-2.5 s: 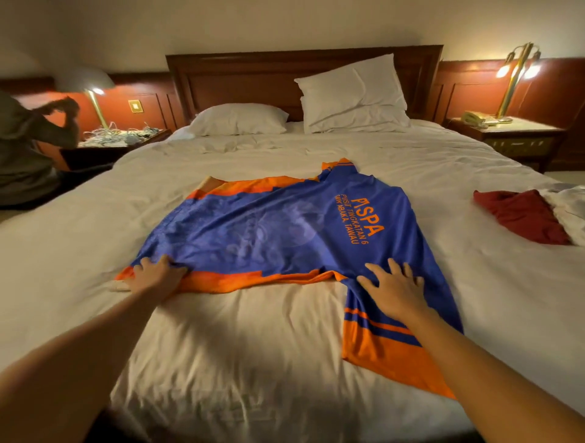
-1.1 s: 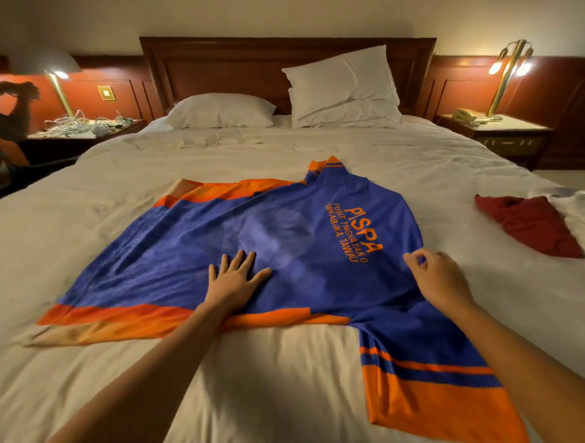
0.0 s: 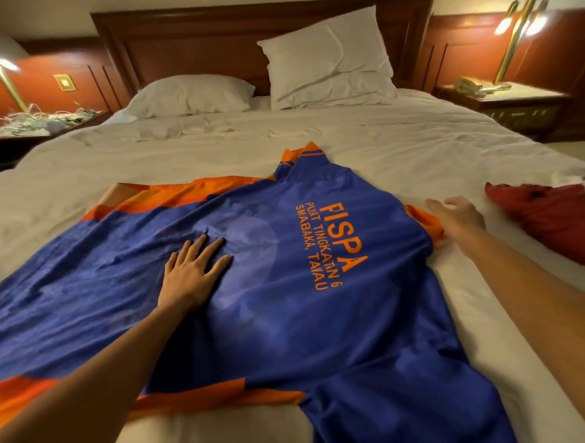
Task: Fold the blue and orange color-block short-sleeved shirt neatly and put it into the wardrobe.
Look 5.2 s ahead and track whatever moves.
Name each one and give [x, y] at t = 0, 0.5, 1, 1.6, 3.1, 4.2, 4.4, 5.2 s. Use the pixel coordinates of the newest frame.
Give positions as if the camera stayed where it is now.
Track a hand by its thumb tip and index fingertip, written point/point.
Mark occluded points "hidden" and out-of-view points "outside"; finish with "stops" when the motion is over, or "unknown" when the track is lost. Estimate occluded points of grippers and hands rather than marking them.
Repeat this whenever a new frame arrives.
blue and orange short-sleeved shirt: [247, 279] [247, 281] [246, 280] [245, 281] [192, 313] [244, 260] [238, 253] [228, 246]
left hand: [227, 259]/[219, 238] [226, 260]/[219, 238] [225, 260]/[219, 239] [225, 258]/[218, 238] outside [142, 196]/[123, 196] [126, 180]/[111, 192] [110, 179]/[96, 192]
right hand: [428, 199]/[445, 204] [424, 198]/[434, 217] [449, 171]/[449, 173] [426, 187]/[439, 181] outside [230, 209]/[241, 190] [230, 202]/[241, 185] [239, 183]/[251, 188]

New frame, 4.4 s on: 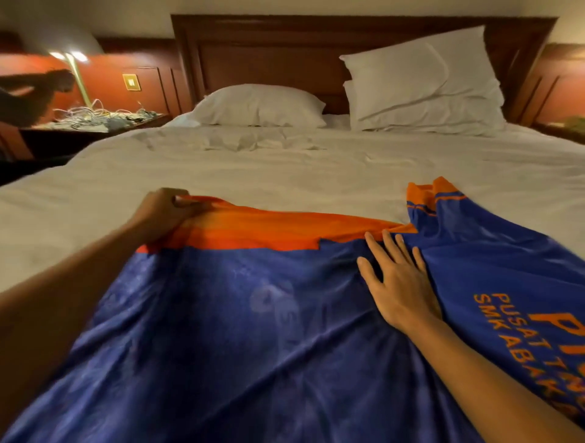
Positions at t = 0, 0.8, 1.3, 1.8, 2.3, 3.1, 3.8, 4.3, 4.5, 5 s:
blue and orange short-sleeved shirt: [352, 333] [344, 324] [346, 326] [352, 323] [347, 316] [344, 316] [342, 322] [348, 336] stops
left hand: [208, 203]/[184, 217] [182, 197]/[161, 212] [179, 207]/[168, 205] [293, 241]/[277, 214] [292, 240]/[278, 216] [290, 242]/[277, 216] [290, 241]/[277, 218] [293, 237]/[278, 216] [284, 251]/[275, 229] [204, 238]/[197, 227]
right hand: [362, 259]/[370, 231] [364, 226]/[377, 235] [361, 227]/[370, 232] [456, 231]/[459, 222] [422, 184]/[427, 189] [416, 194]/[419, 190] [389, 185]/[392, 173] [381, 220]/[385, 202] [353, 275]/[359, 247] [345, 266]/[365, 241]

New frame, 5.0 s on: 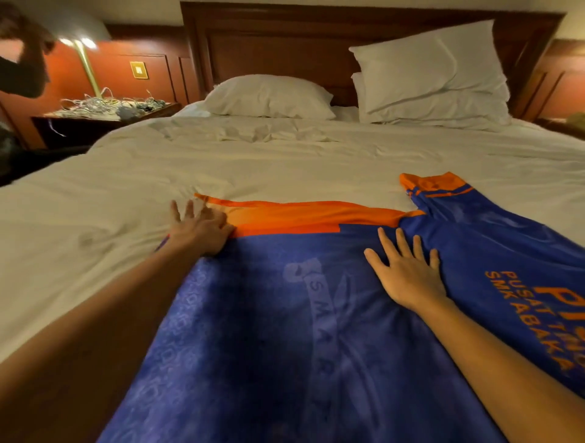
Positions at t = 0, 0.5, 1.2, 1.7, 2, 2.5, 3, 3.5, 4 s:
blue and orange short-sleeved shirt: [366, 320] [366, 320] [366, 320] [377, 323] [381, 328] [363, 289] [365, 290] [372, 330] [366, 362]
left hand: [232, 222]/[223, 213] outside/[292, 373] unknown
right hand: [368, 250]/[384, 228] outside/[474, 379] unknown

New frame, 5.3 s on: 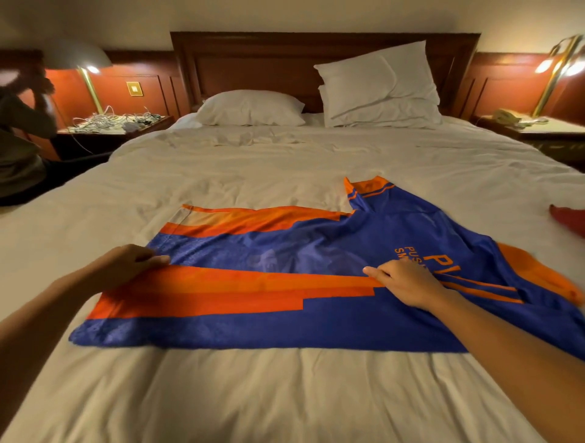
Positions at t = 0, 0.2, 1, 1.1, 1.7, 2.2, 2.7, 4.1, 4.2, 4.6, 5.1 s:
blue and orange short-sleeved shirt: [324, 279] [327, 279] [327, 275] [330, 275] [338, 274] [343, 277] [340, 278] [345, 275] stops
left hand: [167, 260]/[149, 276] [164, 259]/[141, 275] [282, 274]/[275, 257] [323, 279]/[315, 259] [335, 287]/[325, 262] [335, 283]/[324, 262] [420, 257]/[411, 255] [406, 275]/[415, 266] [405, 279]/[415, 270] [421, 282]/[430, 261] [438, 324]/[416, 291]
right hand: [366, 267]/[394, 286] [362, 280]/[386, 285] [458, 287]/[464, 275] [466, 294]/[476, 297] [518, 305]/[538, 285] [538, 304]/[556, 283] [474, 255]/[478, 255] [511, 278]/[511, 257] [508, 284]/[511, 262] [504, 282]/[516, 253] [500, 323]/[504, 276]

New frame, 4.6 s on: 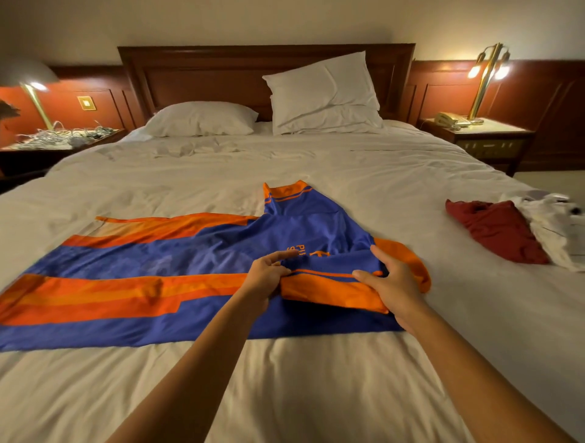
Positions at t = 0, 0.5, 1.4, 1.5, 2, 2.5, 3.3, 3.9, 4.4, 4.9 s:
blue and orange short-sleeved shirt: [233, 274] [234, 275] [226, 278] [226, 278] [222, 278] [222, 293] [226, 304] [235, 291] [207, 301] [205, 307]
left hand: [287, 276]/[299, 257] [296, 313]/[288, 285] [132, 318]/[129, 283] [85, 326]/[77, 294] [42, 295]/[39, 296] [9, 313]/outside [183, 256]/[178, 236] [176, 229]/[169, 228] [51, 261]/[54, 265] [28, 309]/[34, 305]
right hand: [353, 271]/[372, 244] [352, 309]/[366, 266] [355, 299]/[369, 272] [363, 293]/[385, 273] [367, 291]/[387, 279] [381, 305]/[399, 280] [245, 252]/[257, 232] [266, 217]/[283, 216] [297, 272]/[317, 269] [299, 306]/[329, 305]

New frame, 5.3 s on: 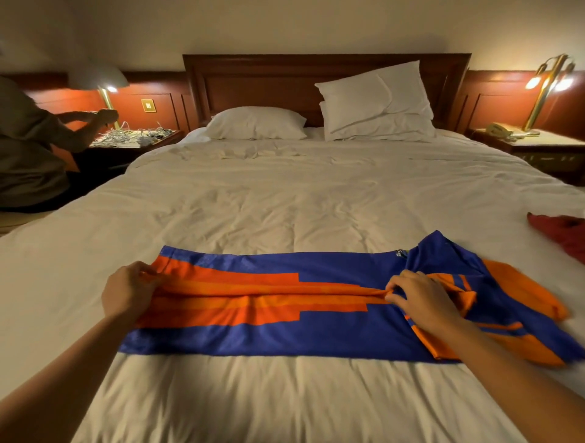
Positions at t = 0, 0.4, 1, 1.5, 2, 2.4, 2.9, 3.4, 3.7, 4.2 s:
blue and orange short-sleeved shirt: [324, 301] [321, 304] [319, 307] [319, 307] [325, 304] [340, 304] [327, 305] stops
left hand: [164, 277]/[157, 274] [155, 273]/[147, 272] [214, 280]/[204, 258] [197, 274]/[184, 257] [416, 303]/[410, 280] [467, 338]/[461, 321] [412, 261]/[410, 263] [414, 277]/[394, 256] [404, 276]/[385, 260] [393, 249]/[393, 259]
right hand: [386, 294]/[387, 288] [382, 291]/[394, 298] [321, 281]/[337, 259] [341, 280]/[348, 271] [468, 294]/[469, 291] [510, 301]/[500, 302] [453, 262]/[456, 251] [448, 268]/[448, 252] [470, 278]/[469, 266] [435, 278]/[433, 260]

